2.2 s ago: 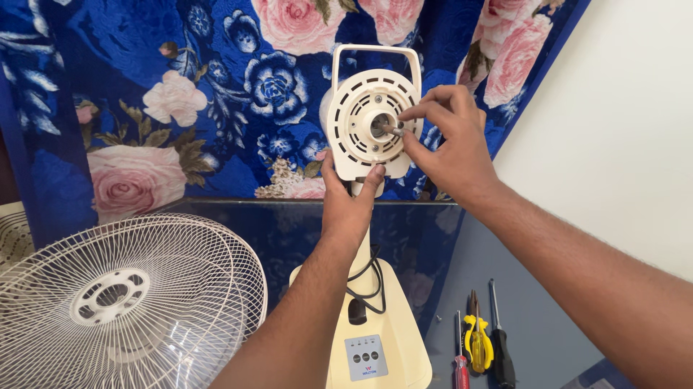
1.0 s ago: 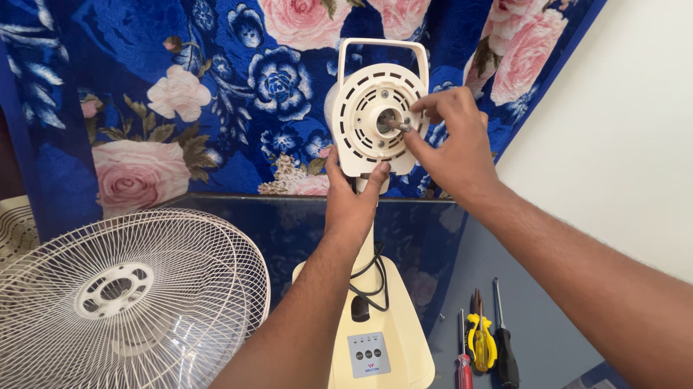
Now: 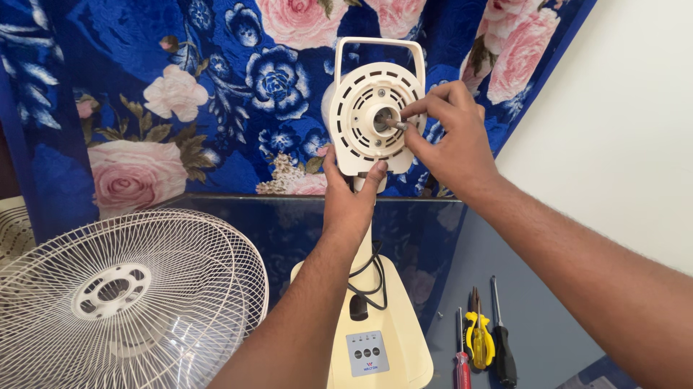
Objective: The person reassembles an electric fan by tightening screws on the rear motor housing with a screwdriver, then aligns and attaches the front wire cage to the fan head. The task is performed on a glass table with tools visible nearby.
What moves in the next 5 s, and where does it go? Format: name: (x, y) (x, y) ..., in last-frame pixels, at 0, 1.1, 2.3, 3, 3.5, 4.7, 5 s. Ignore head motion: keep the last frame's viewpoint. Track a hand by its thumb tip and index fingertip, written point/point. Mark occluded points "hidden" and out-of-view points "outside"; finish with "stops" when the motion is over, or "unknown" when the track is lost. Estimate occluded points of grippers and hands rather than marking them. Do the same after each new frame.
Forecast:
red-handled screwdriver: (462, 357) (462, 357) (454, 351) (470, 306) (462, 243) (459, 178) (466, 165)
left hand: (382, 164)/(336, 143) (383, 165)/(336, 144) (456, 333)/(439, 323) (467, 292)/(468, 312) (444, 183)/(442, 180) (406, 127)/(402, 124) (397, 118)/(406, 119)
right hand: (409, 133)/(408, 117) (403, 130)/(411, 121) (451, 354)/(470, 360) (461, 315)/(470, 325) (451, 238)/(449, 232) (446, 188)/(445, 156) (450, 177)/(455, 132)

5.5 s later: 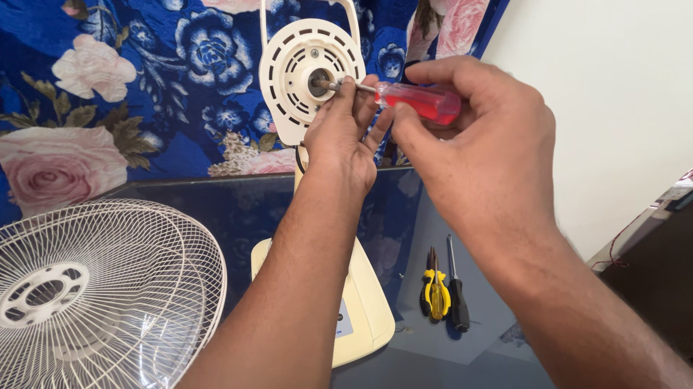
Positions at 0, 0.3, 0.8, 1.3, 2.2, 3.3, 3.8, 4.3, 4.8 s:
red-handled screwdriver: (398, 97) (390, 97) (383, 105) (393, 99) (385, 100) (389, 97) (388, 99) (393, 101) (396, 110)
left hand: (346, 79)/(354, 84) (349, 79)/(356, 86) (353, 78)/(358, 82) (354, 77)/(360, 82) (355, 77)/(359, 84) (355, 79)/(358, 84) (356, 80)/(361, 83) (363, 79)/(362, 89) (362, 83)/(362, 92)
right hand: (397, 108)/(410, 77) (399, 87)/(414, 100) (392, 89)/(418, 100) (410, 132)/(402, 76) (395, 93)/(442, 117) (406, 133)/(407, 72) (395, 127)/(412, 90) (408, 91)/(452, 122) (395, 130)/(430, 64)

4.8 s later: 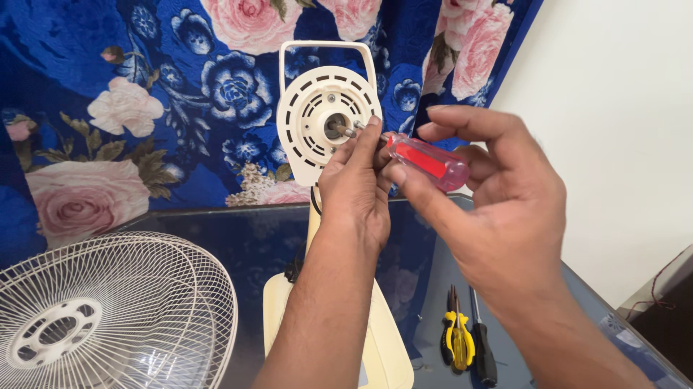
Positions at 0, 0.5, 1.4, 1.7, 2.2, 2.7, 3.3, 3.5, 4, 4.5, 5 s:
right hand: (402, 177)/(437, 112) (419, 195)/(407, 145) (405, 165)/(452, 168) (409, 198)/(436, 137) (460, 213)/(434, 156) (448, 203)/(447, 155) (410, 155)/(463, 184) (412, 152)/(452, 190) (421, 202)/(464, 135) (443, 199)/(440, 137) (416, 197)/(441, 155)

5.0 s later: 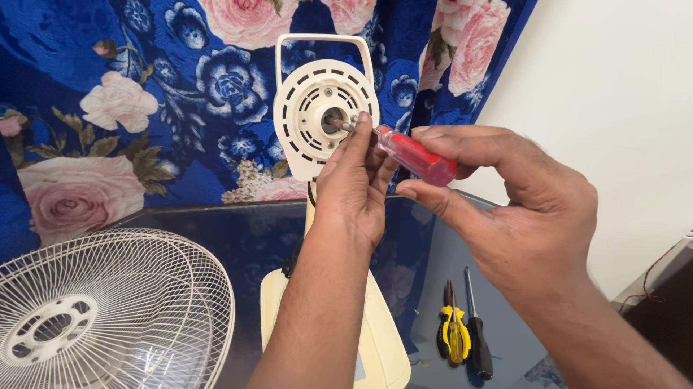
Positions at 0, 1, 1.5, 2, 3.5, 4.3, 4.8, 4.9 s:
red-handled screwdriver: (398, 146) (399, 143) (401, 149) (401, 150) (403, 149) (417, 164) (406, 154) (405, 154)
right hand: (411, 192)/(435, 150) (406, 133)/(450, 184) (432, 207)/(421, 140) (462, 206)/(437, 156) (407, 173)/(432, 158) (413, 205)/(401, 154) (442, 200)/(412, 156) (435, 203)/(415, 155)

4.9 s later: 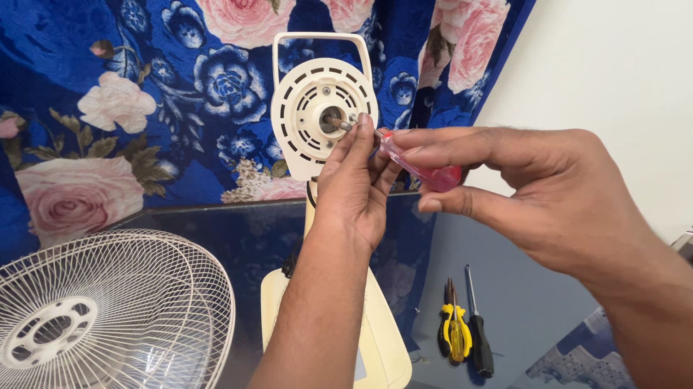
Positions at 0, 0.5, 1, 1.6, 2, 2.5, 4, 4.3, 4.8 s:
red-handled screwdriver: (403, 155) (400, 147) (399, 141) (402, 140) (401, 155) (428, 239) (438, 327) (445, 354) (445, 354)
left hand: (363, 120)/(369, 122) (361, 120)/(366, 122) (363, 118)/(365, 121) (367, 119)/(370, 123) (368, 124)/(367, 124) (409, 186)/(409, 188) (417, 297)/(410, 297) (413, 297)/(409, 291) (418, 302)/(411, 292)
right hand: (433, 203)/(412, 155) (418, 195)/(424, 147) (415, 178)/(431, 128) (417, 169)/(444, 121) (411, 192)/(434, 146) (437, 292)/(459, 255) (437, 329)/(450, 325) (428, 305)/(433, 298) (421, 301)/(421, 299)

